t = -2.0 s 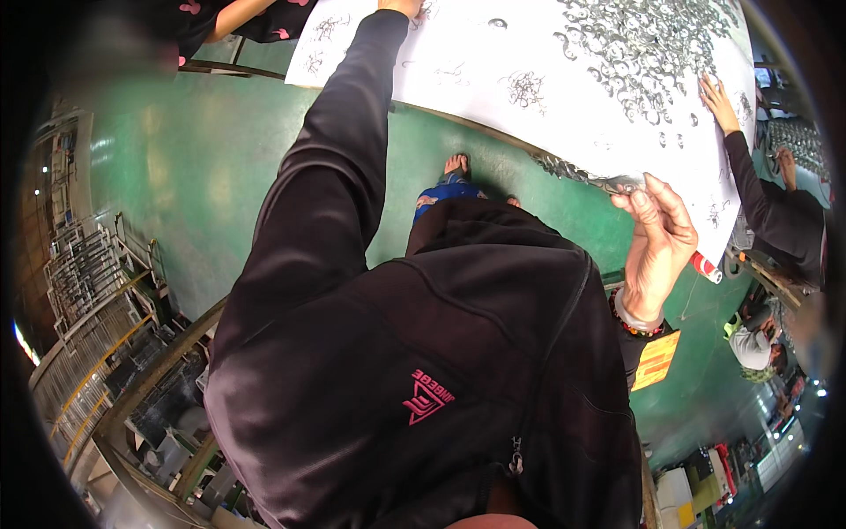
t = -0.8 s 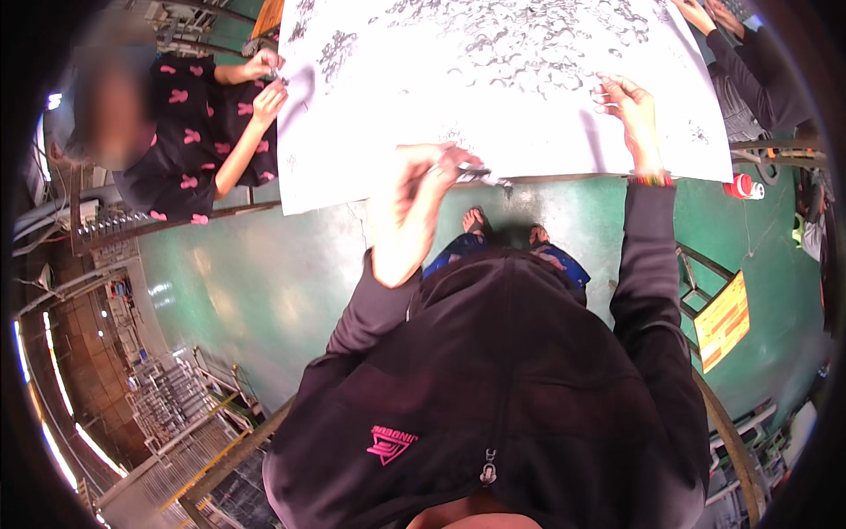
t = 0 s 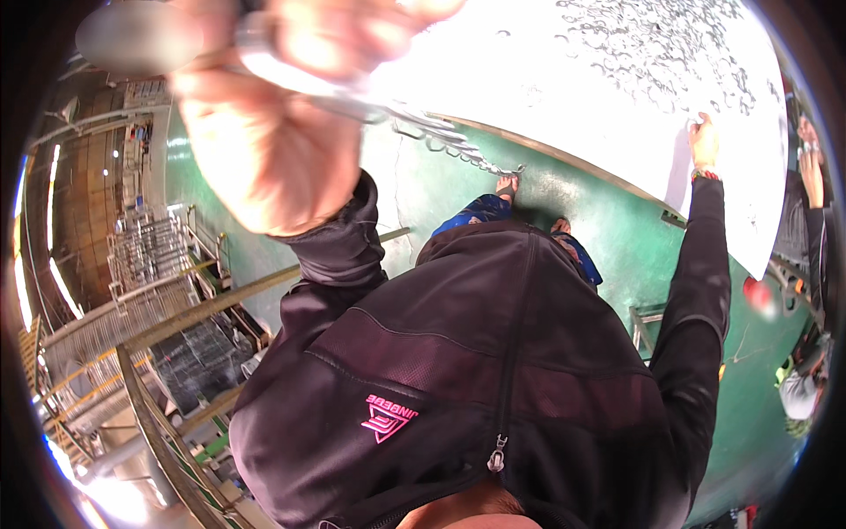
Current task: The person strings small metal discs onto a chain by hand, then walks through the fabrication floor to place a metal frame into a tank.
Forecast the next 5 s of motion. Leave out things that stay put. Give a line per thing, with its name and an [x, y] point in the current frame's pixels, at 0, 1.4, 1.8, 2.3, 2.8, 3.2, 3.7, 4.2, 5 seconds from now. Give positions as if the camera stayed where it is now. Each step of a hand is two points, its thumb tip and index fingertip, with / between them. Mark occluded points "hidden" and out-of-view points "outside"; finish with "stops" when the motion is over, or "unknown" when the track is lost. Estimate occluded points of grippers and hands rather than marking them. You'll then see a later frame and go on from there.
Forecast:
chain of metal discs and wire hooks: [410, 122] [511, 144] [513, 155] [641, 219] [675, 332] outside outside outside [312, 507]
left hand: [209, 116]/[191, 46] [459, 87]/[453, 55] [421, 43]/[422, 43] [653, 200]/[665, 195] [701, 453]/[707, 454] outside outside outside [296, 129]/[306, 134]
right hand: [696, 123]/[697, 116] [521, 133]/[527, 125] [536, 153]/[539, 140] [657, 224]/[673, 208] [695, 439]/[706, 437] outside outside outside [246, 23]/[242, 22]

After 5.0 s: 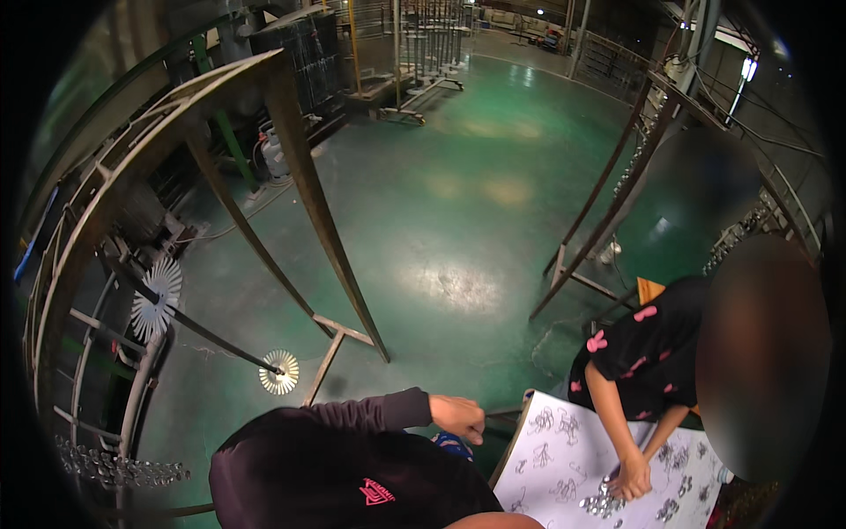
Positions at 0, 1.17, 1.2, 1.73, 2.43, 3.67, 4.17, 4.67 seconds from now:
left hand: [478, 445]/[472, 440] [492, 174]/[488, 175] [505, 158]/[502, 159] [463, 149]/[459, 152] [546, 86]/[546, 87] [516, 74]/[516, 75] [515, 56]/[514, 57] [512, 56]/[511, 58]
right hand: [612, 448]/[618, 439] [548, 261]/[550, 265] [548, 256]/[550, 260] [570, 139]/[572, 142] [572, 128]/[572, 131] [560, 73]/[561, 75] [550, 73]/[551, 74] [546, 56]/[546, 57]

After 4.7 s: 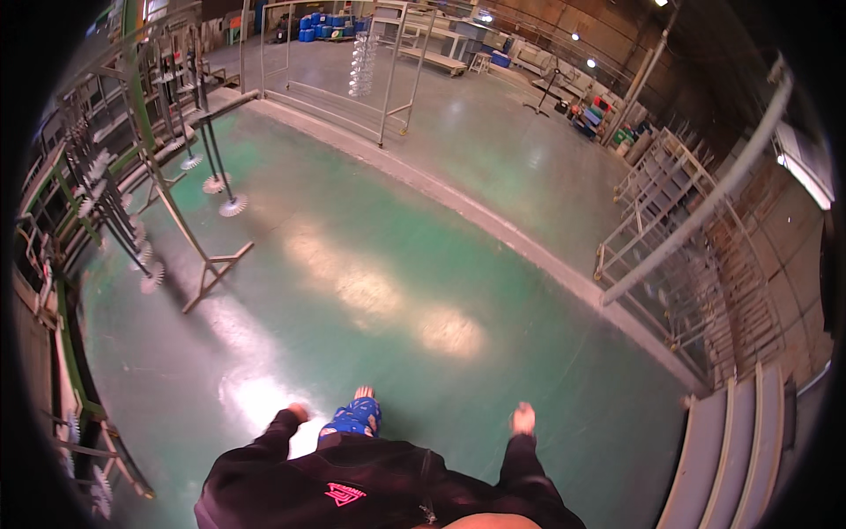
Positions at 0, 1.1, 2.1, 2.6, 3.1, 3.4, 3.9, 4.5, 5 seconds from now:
left hand: [320, 416]/[316, 416] [430, 185]/[428, 188] [478, 128]/[475, 131] [508, 111]/[508, 112] [487, 101]/[485, 102] [487, 95]/[486, 95] [505, 89]/[504, 90] [508, 80]/[507, 80] [511, 82]/[511, 82]
right hand: [527, 420]/[530, 414] [548, 176]/[546, 178] [528, 130]/[527, 131] [529, 138]/[530, 140] [534, 115]/[535, 118] [526, 105]/[526, 107] [531, 112]/[532, 113] [533, 97]/[534, 98] [534, 89]/[534, 90]

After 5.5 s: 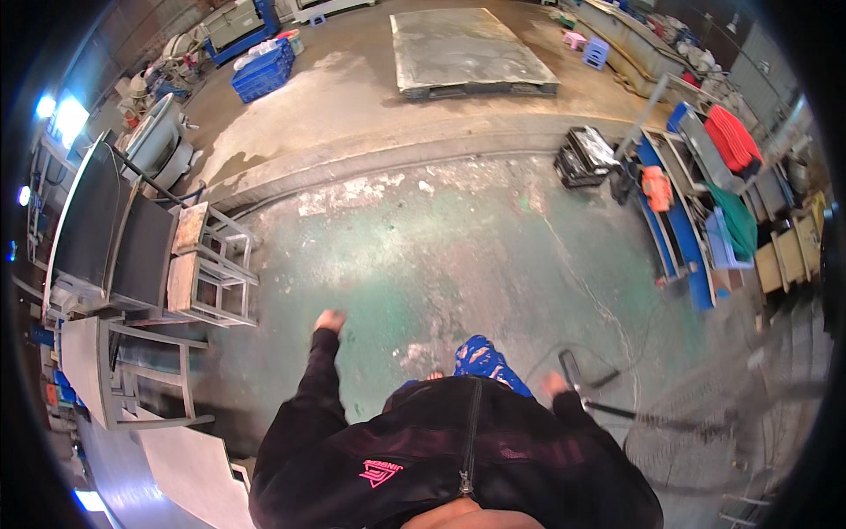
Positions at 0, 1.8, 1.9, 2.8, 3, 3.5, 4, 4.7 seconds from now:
large gray metal sheet: [632, 24] [632, 24] [632, 24] [632, 24] [632, 24] [624, 20] [628, 32] [618, 6]
narrow flat gray-brown slat: hidden [657, 62] [657, 62] [657, 62] [657, 62] [660, 59] [669, 76] [655, 44]
left hand: [333, 321]/[328, 321] [497, 55]/[491, 56] [485, 61]/[479, 62] [598, 21]/[598, 25] [585, 9]/[586, 12] [603, 19]/[602, 21] [607, 28]/[606, 30] outside
right hand: [531, 383]/[533, 382] [582, 103]/[582, 108] [593, 86]/[594, 92] [638, 55]/[643, 62] [642, 36]/[645, 44] [650, 56]/[649, 57] [652, 71]/[656, 72] [648, 38]/[647, 39]

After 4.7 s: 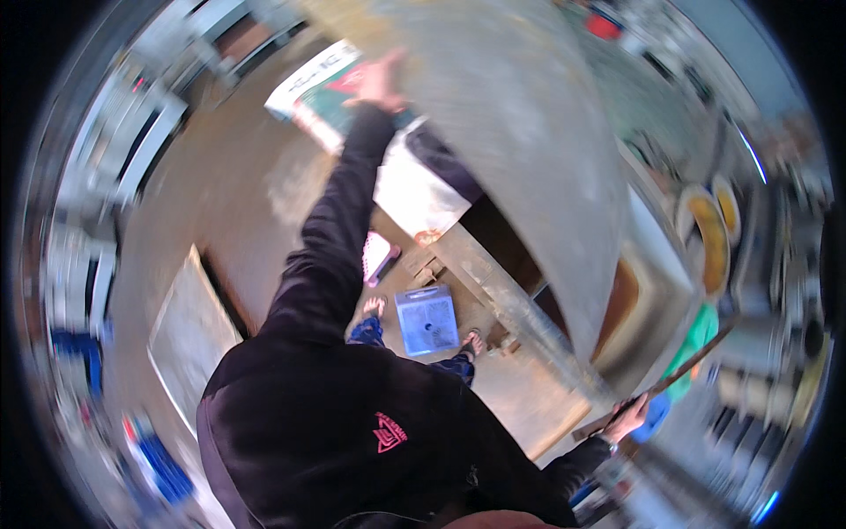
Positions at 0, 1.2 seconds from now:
large gray metal sheet: [516, 126] [462, 149]
left hand: [402, 56]/[404, 58] [285, 339]/[278, 333]
right hand: [646, 392]/[638, 395] [599, 323]/[607, 327]

